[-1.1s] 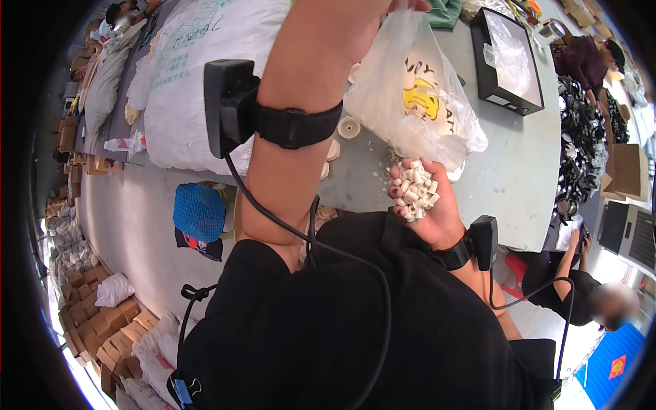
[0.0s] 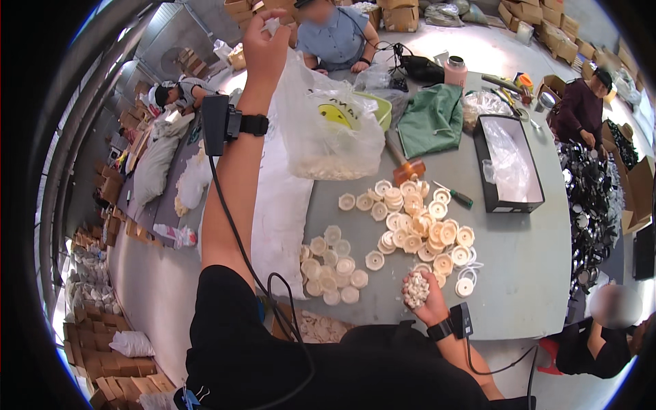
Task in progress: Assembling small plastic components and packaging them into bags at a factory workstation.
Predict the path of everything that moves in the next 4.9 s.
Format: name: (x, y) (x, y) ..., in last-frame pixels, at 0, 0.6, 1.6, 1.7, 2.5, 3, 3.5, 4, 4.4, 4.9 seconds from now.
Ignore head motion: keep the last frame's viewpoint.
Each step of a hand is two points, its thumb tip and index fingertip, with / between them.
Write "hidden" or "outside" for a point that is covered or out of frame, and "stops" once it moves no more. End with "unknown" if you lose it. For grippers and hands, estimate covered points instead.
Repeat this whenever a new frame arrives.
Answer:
translucent plastic bag with smiley print: (330, 125) (340, 92) (350, 107) (350, 107) (350, 107) hidden hidden hidden hidden hidden
handful of small white plastic pieces: (415, 290) (427, 262) (410, 272) (409, 271) (402, 279) (400, 276) (397, 266) (399, 263) (397, 260) (392, 264)
left hand: (285, 27)/(284, 15) (307, 40)/(304, 29) (407, 256)/(409, 245) (413, 260)/(415, 252) (401, 267)/(409, 267) (399, 266)/(406, 266) (396, 257)/(403, 255) (396, 253)/(403, 250) (392, 249)/(400, 245) (383, 242)/(394, 239)
right hand: (425, 272)/(412, 275) (440, 258)/(428, 259) (428, 255)/(419, 256) (429, 255)/(419, 255) (422, 266)/(414, 265) (416, 268)/(407, 265) (413, 259)/(405, 255) (415, 255)/(407, 252) (422, 251)/(413, 247) (437, 248)/(429, 248)

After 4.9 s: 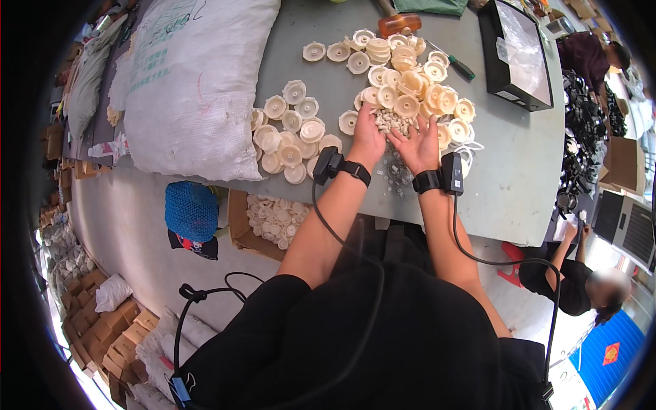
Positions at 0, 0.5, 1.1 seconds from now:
left hand: (365, 99)/(375, 99) (367, 137)/(382, 146) (315, 254)/(314, 244)
right hand: (434, 116)/(417, 116) (427, 182)/(417, 187) (418, 270)/(416, 257)

